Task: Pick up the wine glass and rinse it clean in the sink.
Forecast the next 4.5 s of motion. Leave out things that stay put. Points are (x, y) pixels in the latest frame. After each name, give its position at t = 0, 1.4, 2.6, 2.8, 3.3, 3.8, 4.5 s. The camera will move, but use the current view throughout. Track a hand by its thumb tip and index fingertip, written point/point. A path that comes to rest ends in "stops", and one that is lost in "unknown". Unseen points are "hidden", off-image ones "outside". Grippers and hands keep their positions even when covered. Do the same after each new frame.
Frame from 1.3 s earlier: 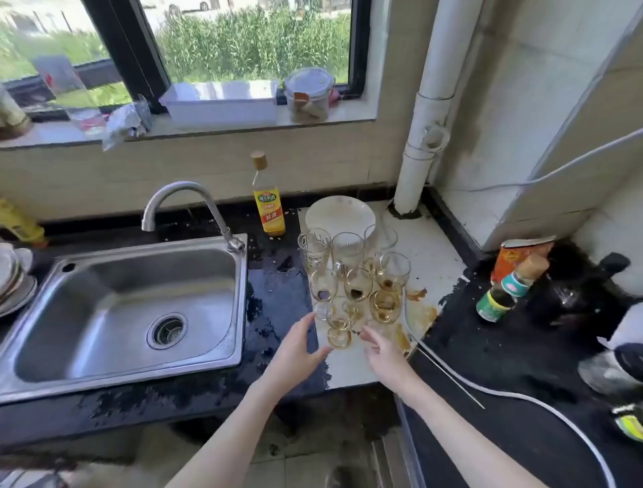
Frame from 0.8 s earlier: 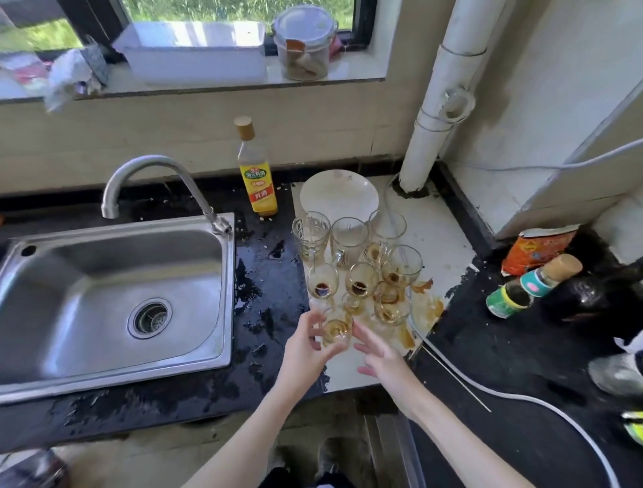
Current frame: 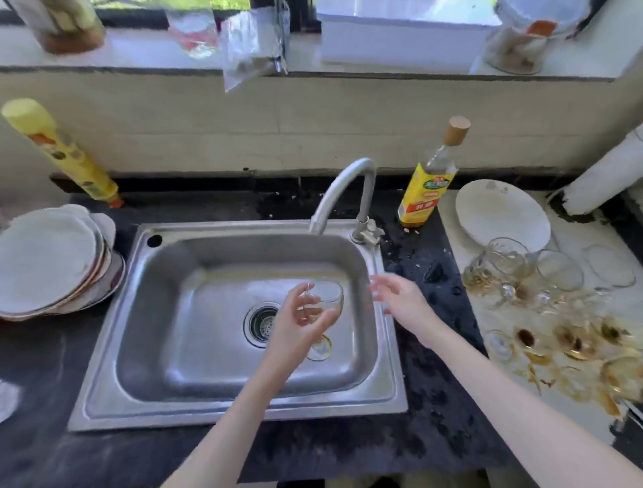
small clear wine glass: (321, 314) (309, 302) (313, 318) (309, 320) (311, 311) (302, 324) (310, 317)
metal faucet handle: (373, 234) (369, 246) stops
left hand: (339, 312)/(319, 286) (304, 283)/(307, 288) (299, 306)/(303, 312) (303, 307)/(299, 307) (298, 311)/(292, 293) (294, 306)/(306, 315) (295, 297)/(295, 292)
right hand: (379, 284)/(371, 275) (355, 283)/(360, 263) (315, 308)/(312, 317) (313, 314)/(306, 321) (321, 293)/(303, 302) (301, 315)/(295, 326) (316, 293)/(298, 312)

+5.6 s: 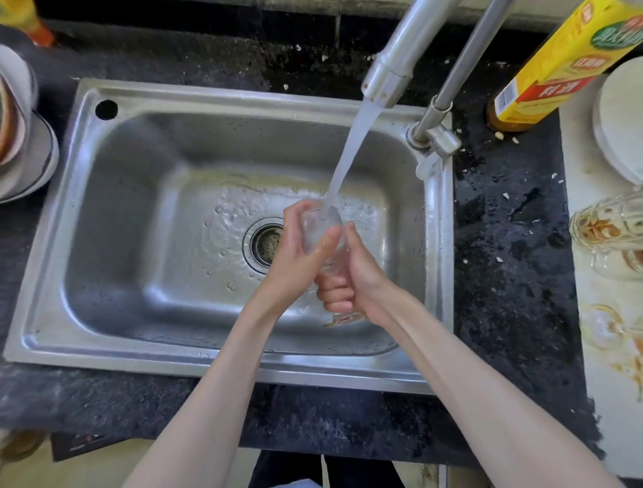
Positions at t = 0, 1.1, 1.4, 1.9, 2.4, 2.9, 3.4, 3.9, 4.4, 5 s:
small clear wine glass: (328, 252) (346, 248) (337, 233) (345, 231) (356, 238) (336, 235) (326, 229) (337, 240) (332, 244) (328, 232)
left hand: (340, 226)/(328, 210) (335, 266)/(340, 267) (330, 254)/(338, 247) (328, 265)/(352, 258) (333, 265)/(350, 264) (322, 256)/(323, 253) (327, 255)/(316, 245) (332, 264)/(332, 255) (317, 268)/(337, 270) (308, 257)/(302, 248)
right hand: (351, 213)/(316, 262) (328, 201)/(338, 258) (329, 199)/(321, 217) (336, 178)/(325, 234) (348, 183)/(327, 241) (331, 198)/(316, 223) (316, 214)/(314, 214) (332, 192)/(313, 220) (331, 188)/(306, 245) (334, 185)/(318, 250)

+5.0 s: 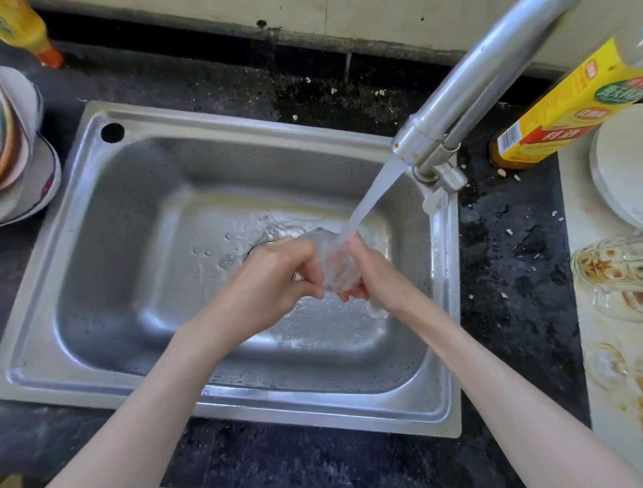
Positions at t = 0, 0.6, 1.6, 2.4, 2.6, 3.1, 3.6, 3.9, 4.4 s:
small clear wine glass: (339, 268) (319, 244) (303, 249) (334, 270) (335, 271) (353, 250) (360, 246) (378, 225) (379, 221)
metal faucet handle: (443, 191) (443, 191) (443, 191) (443, 191) (443, 191) (443, 191) (454, 185) (461, 172) (457, 175)
left hand: (317, 291)/(313, 286) (297, 220)/(292, 225) (309, 236)/(291, 218) (357, 293)/(333, 236) (354, 294)/(333, 239) (373, 276)/(356, 219) (382, 274)/(366, 211) (399, 260)/(382, 189) (405, 251)/(383, 181)
right hand: (346, 221)/(326, 284) (334, 260)/(325, 280) (315, 278)/(310, 263) (338, 293)/(335, 268) (384, 248)/(383, 237) (417, 210)/(412, 207) (443, 202)/(437, 192) (486, 172)/(470, 165) (490, 171)/(465, 169)

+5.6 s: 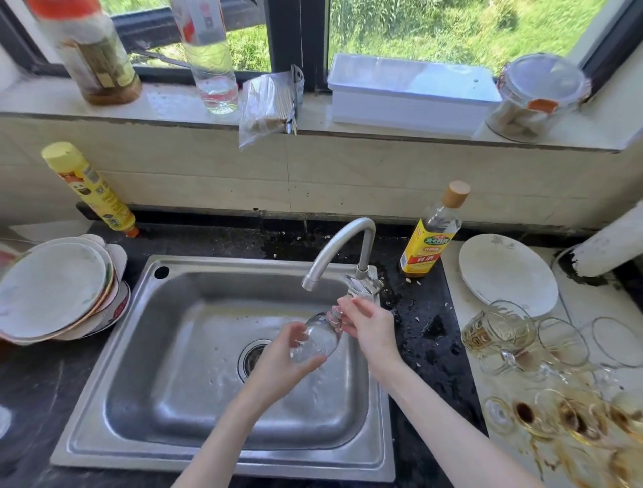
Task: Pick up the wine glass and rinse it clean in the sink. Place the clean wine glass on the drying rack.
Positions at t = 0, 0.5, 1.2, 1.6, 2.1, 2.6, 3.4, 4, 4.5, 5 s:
small clear wine glass: (323, 330) (330, 335) (439, 458) outside hidden hidden hidden hidden hidden hidden
left hand: (325, 355)/(308, 324) (334, 367)/(317, 328) outside/(382, 379) unknown
right hand: (339, 299)/(337, 300) (334, 316)/(328, 312) (446, 441)/(438, 423) outside unknown

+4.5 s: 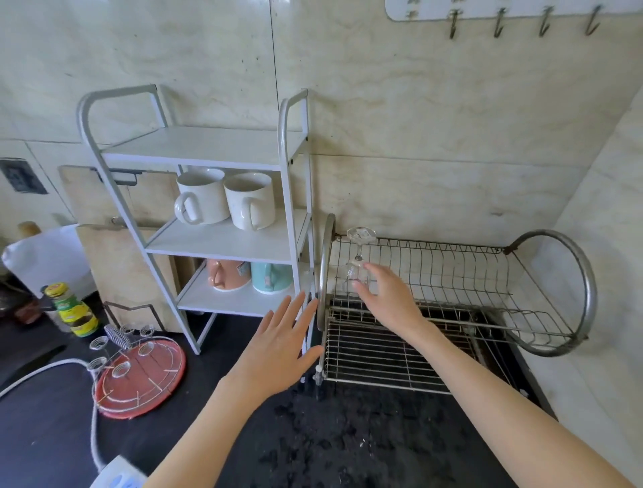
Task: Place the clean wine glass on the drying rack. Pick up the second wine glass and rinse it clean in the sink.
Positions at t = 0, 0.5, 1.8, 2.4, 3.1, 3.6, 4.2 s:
left hand: (325, 341)/(317, 290) outside unknown
right hand: (352, 280)/(361, 258) outside outside outside outside unknown

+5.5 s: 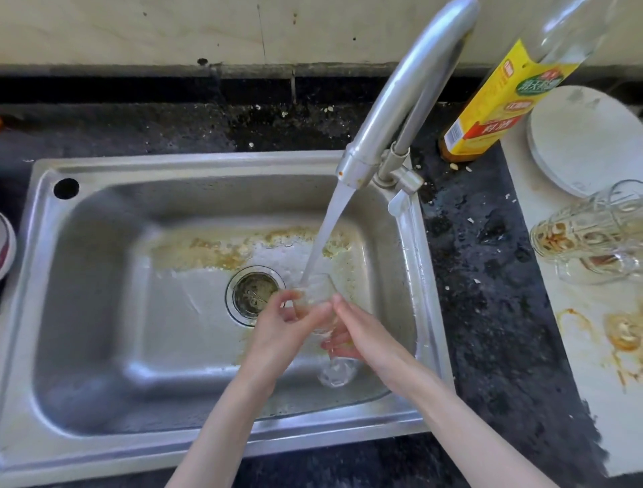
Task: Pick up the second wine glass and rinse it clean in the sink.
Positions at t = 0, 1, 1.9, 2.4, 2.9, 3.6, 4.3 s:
small wine glass with dark residue: (321, 317) (318, 295) (315, 321) (306, 291) (316, 298) (324, 302) (313, 293)
left hand: (331, 302)/(308, 292) (321, 308)/(306, 265) (305, 316)/(295, 287) (291, 295)/(275, 265) (295, 253)/(304, 251) (321, 260)/(326, 251) (317, 254)/(310, 239)
right hand: (330, 293)/(314, 307) (337, 274)/(308, 274) (317, 290)/(295, 327) (321, 271)/(300, 278) (327, 265)/(289, 311) (339, 260)/(297, 304) (328, 259)/(283, 301)

